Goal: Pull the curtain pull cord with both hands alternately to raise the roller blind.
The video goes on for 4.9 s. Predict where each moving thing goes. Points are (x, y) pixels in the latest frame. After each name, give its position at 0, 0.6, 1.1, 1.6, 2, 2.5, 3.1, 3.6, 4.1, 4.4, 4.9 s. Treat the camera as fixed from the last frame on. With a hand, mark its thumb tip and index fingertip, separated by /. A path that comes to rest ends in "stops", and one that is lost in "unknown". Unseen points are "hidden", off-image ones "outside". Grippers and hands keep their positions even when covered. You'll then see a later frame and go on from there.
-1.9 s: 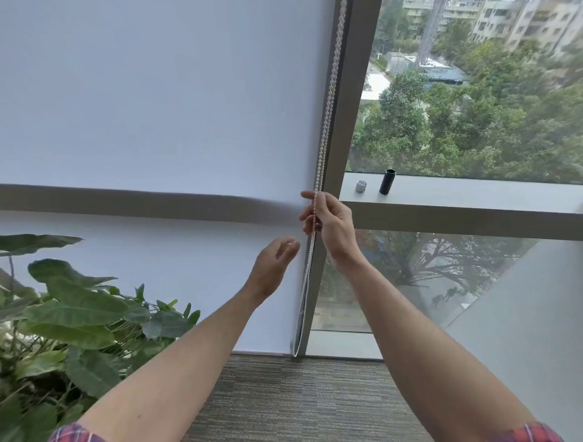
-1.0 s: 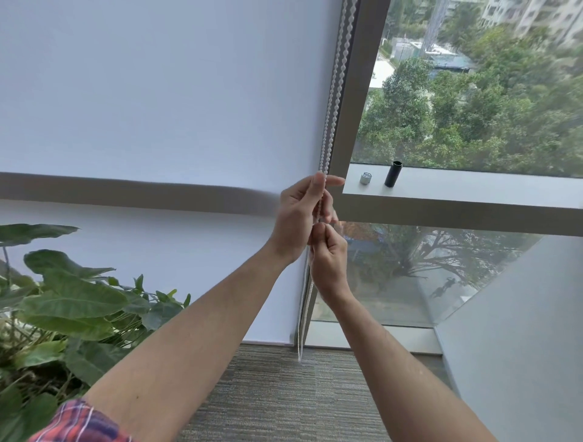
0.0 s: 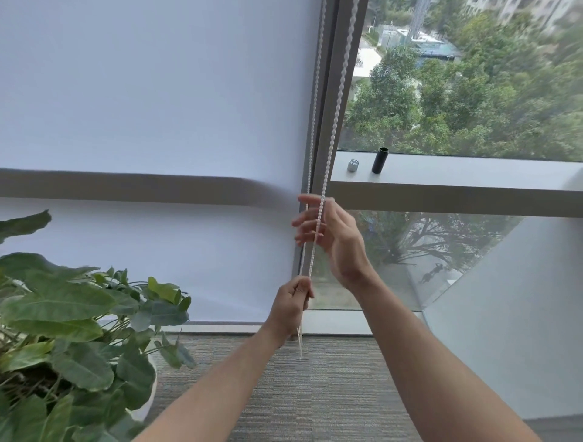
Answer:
white beaded pull cord: (320, 219) (327, 192) (328, 216) (319, 195) (308, 209) (319, 194) (321, 203) (314, 191) (318, 225) (331, 158) (313, 195)
white roller blind: (155, 150) (160, 145) (152, 144) (142, 136) (142, 138) (146, 131) (139, 128) (135, 125) (151, 125) (151, 116) (138, 109)
left hand: (307, 279)/(311, 296) (304, 275)/(317, 279) (310, 183)/(338, 188) (316, 207)/(327, 228) (304, 245)/(310, 261) (311, 266)/(316, 282) (305, 174)/(328, 174) (312, 203)/(327, 224) (309, 257)/(320, 270) (313, 261)/(323, 276) (286, 192)/(310, 189)
right hand: (322, 201)/(299, 203) (321, 199)/(304, 224) (319, 229)/(308, 255) (304, 255)/(301, 278) (331, 219)/(306, 222) (319, 201)/(311, 231) (319, 216)/(314, 244) (306, 256)/(297, 280) (333, 151)/(307, 165) (330, 164)/(319, 193) (305, 224)/(298, 247)

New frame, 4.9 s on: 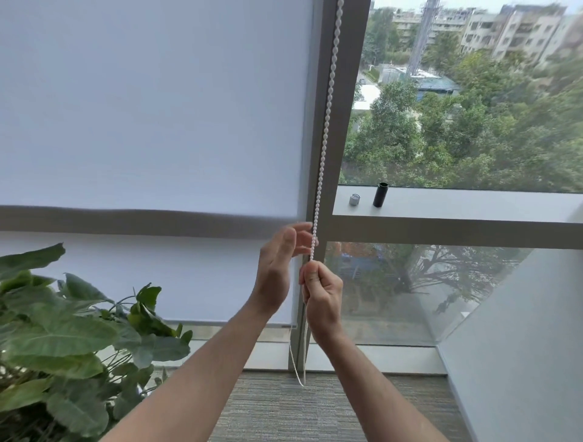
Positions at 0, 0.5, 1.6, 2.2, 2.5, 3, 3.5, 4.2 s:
white beaded pull cord: (314, 232) (310, 213) (319, 232) (317, 211) (316, 218) (329, 198) (319, 212) (320, 212)
white roller blind: (153, 159) (158, 158) (160, 146) (155, 136) (157, 135) (150, 121) (149, 120) (141, 105)
left hand: (288, 229)/(311, 227) (309, 226)/(321, 239) (294, 264)/(304, 250) (313, 225)/(323, 239) (311, 248)/(319, 264) (316, 285)/(322, 296) (306, 225)/(325, 222) (315, 262)/(325, 274)
right hand: (307, 260)/(300, 283) (304, 266)/(292, 282) (314, 256)/(305, 283) (304, 269)/(293, 286) (339, 196)/(317, 188) (329, 205)/(314, 232) (311, 251)/(300, 271) (333, 174)/(302, 179)

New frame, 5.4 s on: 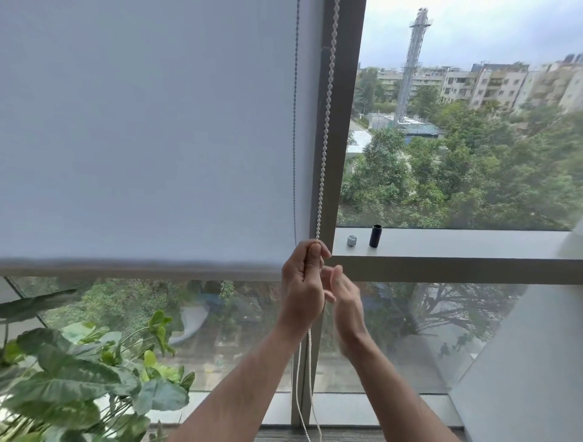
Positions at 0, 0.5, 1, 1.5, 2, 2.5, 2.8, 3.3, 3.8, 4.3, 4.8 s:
white beaded pull cord: (319, 228) (343, 137) (327, 181) (322, 127) (339, 65) (328, 122) (319, 63) (318, 108) (339, 75) (329, 64) (333, 88)
white roller blind: (157, 139) (158, 99) (136, 62) (122, 40) (119, 8) outside outside outside outside outside outside
left hand: (316, 245)/(330, 256) (322, 268)/(335, 282) (303, 140)/(333, 148) (319, 142)/(333, 170) (316, 215)/(327, 231) (279, 101)/(315, 122) (314, 73)/(341, 104) (313, 161)/(329, 184) (314, 185)/(325, 216) (328, 76)/(354, 96) (326, 139)/(344, 165)
right hand: (331, 266)/(307, 273) (339, 143)/(328, 182) (322, 216)/(314, 252) (324, 215)/(299, 226) (337, 76)/(316, 109) (323, 163)/(305, 193) (315, 217)/(301, 242) (350, 70)/(317, 82) (336, 96)/(322, 138) (314, 208)/(311, 239) (365, 118)/(332, 136)

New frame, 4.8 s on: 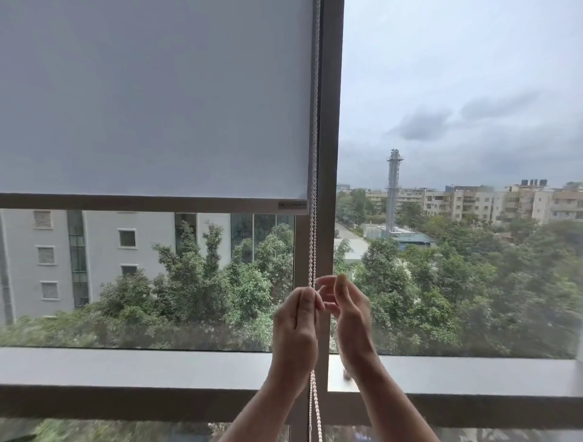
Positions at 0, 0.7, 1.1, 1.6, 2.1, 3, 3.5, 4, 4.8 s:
white beaded pull cord: (312, 255) (329, 225) (321, 190) (317, 190) (338, 89) (331, 19) (318, 38) (321, 150) outside
white roller blind: (155, 106) (158, 69) (146, 25) outside outside outside outside outside outside
left hand: (308, 292)/(323, 315) (294, 319)/(321, 324) (317, 205)/(342, 216) (317, 227)/(341, 248) (332, 279)/(344, 298) (325, 49)/(355, 71) (317, 65)/(352, 84) (318, 171)/(345, 199) outside/(351, 26)
right hand: (338, 274)/(315, 285) (328, 241)/(317, 274) (314, 302)/(308, 337) (343, 202)/(316, 217) (338, 108)/(313, 117) (317, 184)/(303, 213) (358, 16)/(317, 51) (332, 31)/(306, 43) (325, 125)/(313, 153)

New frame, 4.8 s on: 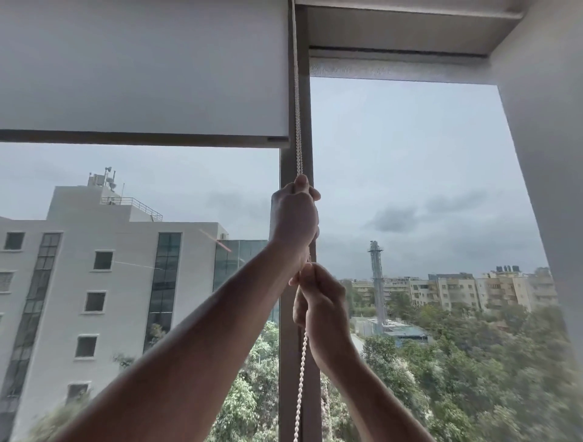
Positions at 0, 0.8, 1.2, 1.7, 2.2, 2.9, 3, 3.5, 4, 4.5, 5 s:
white beaded pull cord: (300, 169) (292, 252) (300, 197) (295, 219) (299, 181) (299, 204) (300, 206) (317, 161) (298, 119) (309, 198) (305, 111)
white roller blind: (144, 73) (147, 53) (146, 32) (110, 3) outside outside outside outside outside outside outside
left hand: (300, 178)/(315, 200) (281, 270)/(309, 304) (279, 160)/(300, 184) (290, 140)/(302, 161) (304, 197)/(316, 229) (305, 217)/(324, 252) (299, 213)/(326, 258) (304, 116)/(323, 137) (296, 137)/(318, 154) (311, 220)/(329, 242) (261, 162)/(290, 191)
right hand: (301, 265)/(292, 290) (304, 176)/(290, 198) (297, 215)/(283, 246) (312, 220)/(287, 256) (315, 141)/(292, 165) (309, 161)/(301, 151) (310, 167)/(301, 161) (316, 182)/(305, 208) (324, 178)/(283, 198) (313, 120)/(291, 126) (306, 137)/(282, 135)

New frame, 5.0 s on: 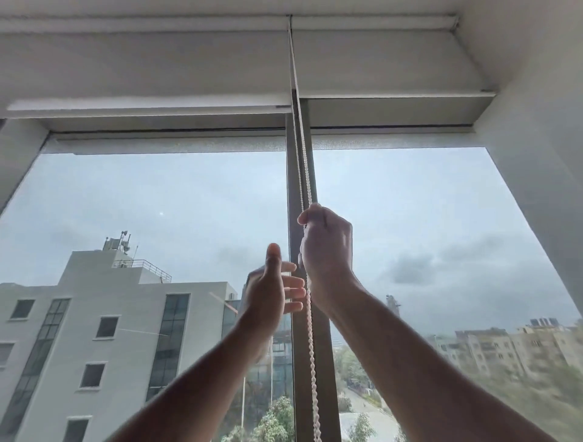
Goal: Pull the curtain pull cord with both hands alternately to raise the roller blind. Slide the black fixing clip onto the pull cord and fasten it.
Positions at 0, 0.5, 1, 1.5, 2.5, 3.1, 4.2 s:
white beaded pull cord: (310, 200) (305, 180) (306, 225) (291, 241) outside outside outside
white roller blind: (146, 73) (138, 60) (119, 51) (133, 71) hidden hidden hidden
left hand: (271, 245)/(300, 269) (307, 197)/(324, 198) (310, 251)/(338, 260) (294, 284)/(316, 302) outside outside outside
right hand: (312, 222)/(290, 222) (319, 258)/(303, 286) (338, 213)/(309, 238) (291, 264)/(282, 261) outside outside outside

